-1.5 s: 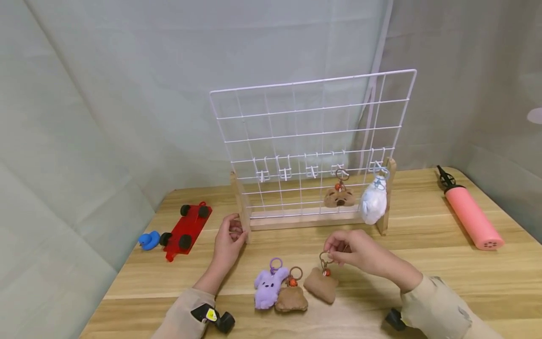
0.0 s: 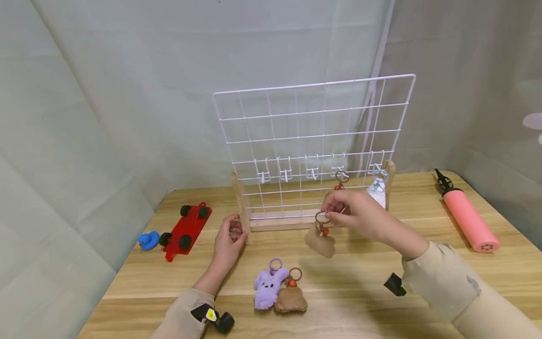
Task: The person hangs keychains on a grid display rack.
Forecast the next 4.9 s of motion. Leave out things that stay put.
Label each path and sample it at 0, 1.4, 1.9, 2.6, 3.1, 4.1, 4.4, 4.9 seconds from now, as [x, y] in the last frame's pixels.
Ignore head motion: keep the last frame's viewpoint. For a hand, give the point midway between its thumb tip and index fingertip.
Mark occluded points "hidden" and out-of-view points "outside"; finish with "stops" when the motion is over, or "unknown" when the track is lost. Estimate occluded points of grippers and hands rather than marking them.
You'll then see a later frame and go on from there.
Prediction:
brown plush keychain: [320, 242] [317, 206] [314, 205] stops
right hand: [317, 215] [311, 178] [309, 179] [308, 179] [308, 180] [311, 185] [309, 194] [311, 209]

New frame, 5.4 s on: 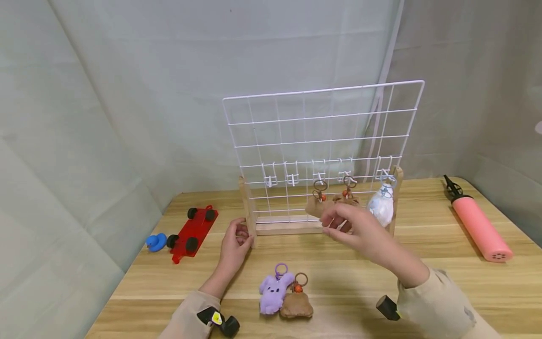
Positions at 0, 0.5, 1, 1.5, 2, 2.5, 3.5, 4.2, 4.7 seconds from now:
right hand: [314, 228] [307, 244] [301, 256] [296, 262] [295, 268] [293, 274] [293, 280] stops

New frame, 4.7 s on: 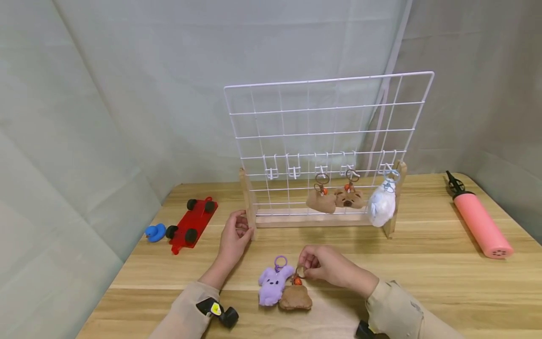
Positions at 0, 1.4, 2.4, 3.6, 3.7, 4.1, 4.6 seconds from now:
brown plush keychain: [296, 298] [297, 300] [305, 274] [299, 232] [297, 228] [294, 214] [292, 205]
right hand: [294, 273] [297, 267] [304, 252] [298, 206] [298, 201] [293, 185] [290, 176]

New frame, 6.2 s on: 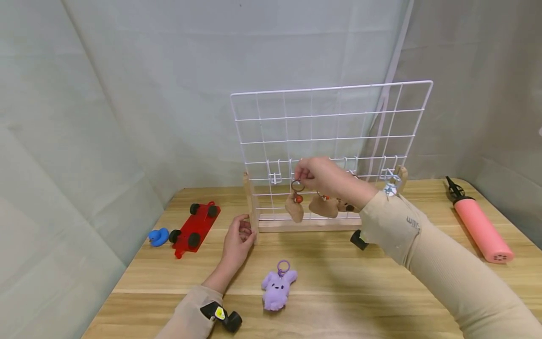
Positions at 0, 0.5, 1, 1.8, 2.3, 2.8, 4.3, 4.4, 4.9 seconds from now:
right hand: [290, 182] [293, 178] [294, 181] [294, 216] [294, 231] [288, 247] [272, 265] stops

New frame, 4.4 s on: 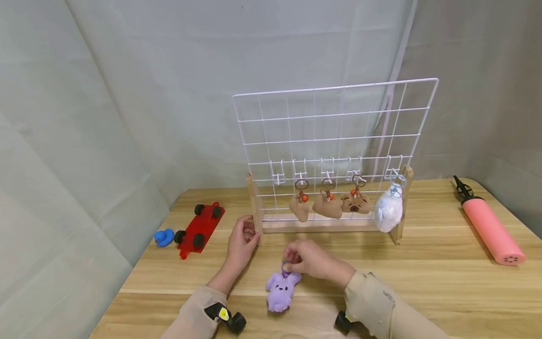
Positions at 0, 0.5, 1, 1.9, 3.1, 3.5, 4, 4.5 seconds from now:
purple plush dog keychain: [282, 291] [282, 291] [282, 292] [282, 292] [284, 291] [286, 278] [284, 256] [282, 243]
right hand: [276, 267] [279, 269] [280, 268] [280, 269] [278, 257] [276, 249] [273, 234] [271, 219]

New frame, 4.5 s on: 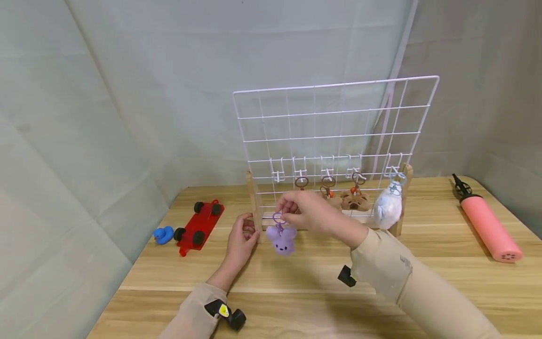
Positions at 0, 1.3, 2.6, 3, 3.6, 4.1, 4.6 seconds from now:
purple plush dog keychain: [282, 240] [283, 207] stops
right hand: [271, 216] [273, 181] [270, 181] [269, 182] [270, 181] [272, 178] [277, 179]

